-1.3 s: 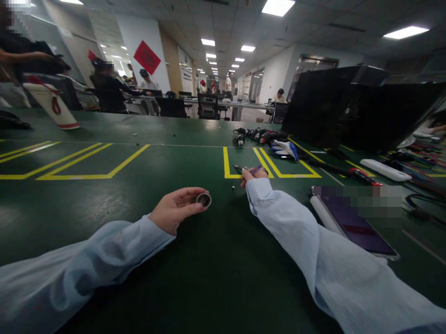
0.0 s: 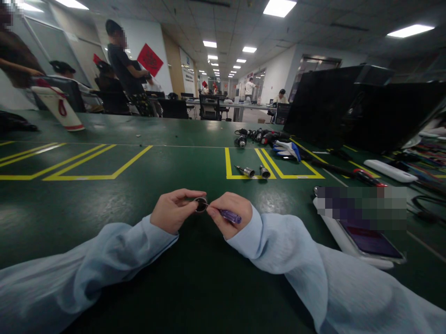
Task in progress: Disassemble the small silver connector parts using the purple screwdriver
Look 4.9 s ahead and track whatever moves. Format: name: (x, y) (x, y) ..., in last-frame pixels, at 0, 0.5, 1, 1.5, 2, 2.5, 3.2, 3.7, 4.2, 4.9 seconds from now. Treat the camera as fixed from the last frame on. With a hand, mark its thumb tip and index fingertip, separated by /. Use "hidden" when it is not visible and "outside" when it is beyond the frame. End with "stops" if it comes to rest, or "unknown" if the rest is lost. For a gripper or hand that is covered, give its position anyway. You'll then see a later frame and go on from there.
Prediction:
purple screwdriver: (226, 214) (227, 219) (226, 219) (219, 231) (211, 238) (211, 240) (210, 240) (219, 224) (228, 200) (224, 203)
silver connector: (200, 204) (200, 205) (200, 206) (190, 187) (154, 157) (160, 158) (164, 159) (178, 164) (197, 189) (202, 202)
left hand: (204, 204)/(205, 195) (204, 204)/(206, 196) (204, 203)/(205, 196) (194, 186)/(192, 180) (164, 158)/(159, 156) (166, 162)/(163, 153) (171, 163)/(167, 149) (184, 170)/(182, 162) (211, 196)/(202, 194) (211, 204)/(208, 205)
right hand: (211, 213)/(208, 215) (211, 214)/(207, 217) (210, 213)/(207, 217) (204, 229)/(203, 227) (197, 240)/(200, 237) (196, 243)/(199, 239) (196, 244)/(198, 239) (204, 224)/(201, 226) (221, 199)/(218, 199) (225, 198)/(222, 202)

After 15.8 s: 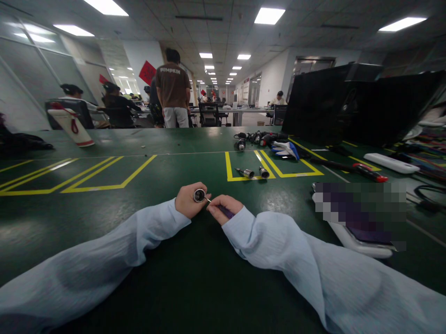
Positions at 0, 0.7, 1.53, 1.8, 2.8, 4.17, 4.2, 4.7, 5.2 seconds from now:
purple screwdriver: (222, 210) (232, 203) (244, 171) (245, 170) (233, 176) (231, 198) (232, 197) (243, 205) (244, 204)
silver connector: (199, 195) (202, 191) (223, 176) (232, 174) hidden (232, 179) stops
silver connector: (247, 173) (247, 173) (244, 172) (243, 172) (224, 181) (199, 197) (198, 197) (195, 199) (196, 203)
left hand: (210, 195)/(204, 198) (210, 191)/(209, 193) (228, 182)/(228, 174) (235, 181)/(238, 173) (228, 183)/(233, 170) (200, 204)/(204, 189) (199, 201)/(202, 187) (200, 201)/(198, 189) (197, 206)/(199, 192)
right hand: (210, 208)/(208, 211) (220, 199)/(217, 204) (242, 172)/(242, 167) (246, 172)/(243, 169) (226, 177)/(226, 171) (217, 195)/(217, 197) (219, 193)/(219, 197) (229, 191)/(232, 211) (233, 192)/(235, 210)

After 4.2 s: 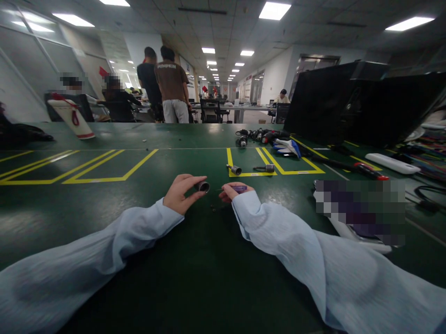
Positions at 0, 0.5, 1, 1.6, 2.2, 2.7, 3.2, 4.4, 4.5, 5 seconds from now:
purple screwdriver: (236, 189) (248, 196) (248, 195) (248, 193) (231, 205) (226, 209) (225, 211) (239, 207) (244, 205) (242, 202)
silver connector: (203, 186) (200, 189) (201, 193) stops
left hand: (203, 192)/(206, 179) (203, 192)/(202, 181) (201, 197)/(202, 184) (200, 196)/(202, 186) (204, 198)/(205, 187) stops
right hand: (223, 184)/(222, 189) (234, 183)/(236, 202) (237, 184)/(239, 201) (232, 186)/(236, 204) (217, 204)/(212, 206) (214, 209)/(208, 208) (212, 211)/(207, 211) (224, 199)/(222, 214) (230, 192)/(231, 215) (226, 189)/(230, 212)

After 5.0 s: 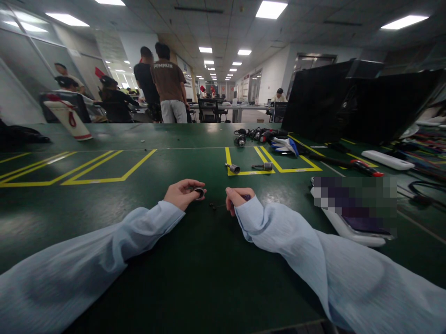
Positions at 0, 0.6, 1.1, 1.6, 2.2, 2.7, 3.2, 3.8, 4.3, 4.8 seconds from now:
purple screwdriver: (240, 199) (230, 199) (238, 197) (236, 190) (236, 203) (229, 208) (229, 212) (228, 215) (230, 194) (228, 196)
left hand: (204, 194)/(203, 187) (202, 194)/(204, 184) (204, 199)/(202, 189) (205, 204)/(204, 190) (207, 199)/(204, 189) (208, 197)/(205, 190) (207, 197)/(206, 190) (208, 196)/(207, 190) (203, 193)/(200, 186) (206, 192)/(204, 183)
right hand: (223, 186)/(228, 209) (217, 193)/(216, 205) (224, 186)/(228, 206) (222, 191)/(229, 204) (222, 193)/(222, 212) (215, 202)/(216, 214) (215, 206)/(216, 217) (213, 208)/(214, 216) (225, 181)/(225, 199) (222, 183)/(222, 201)

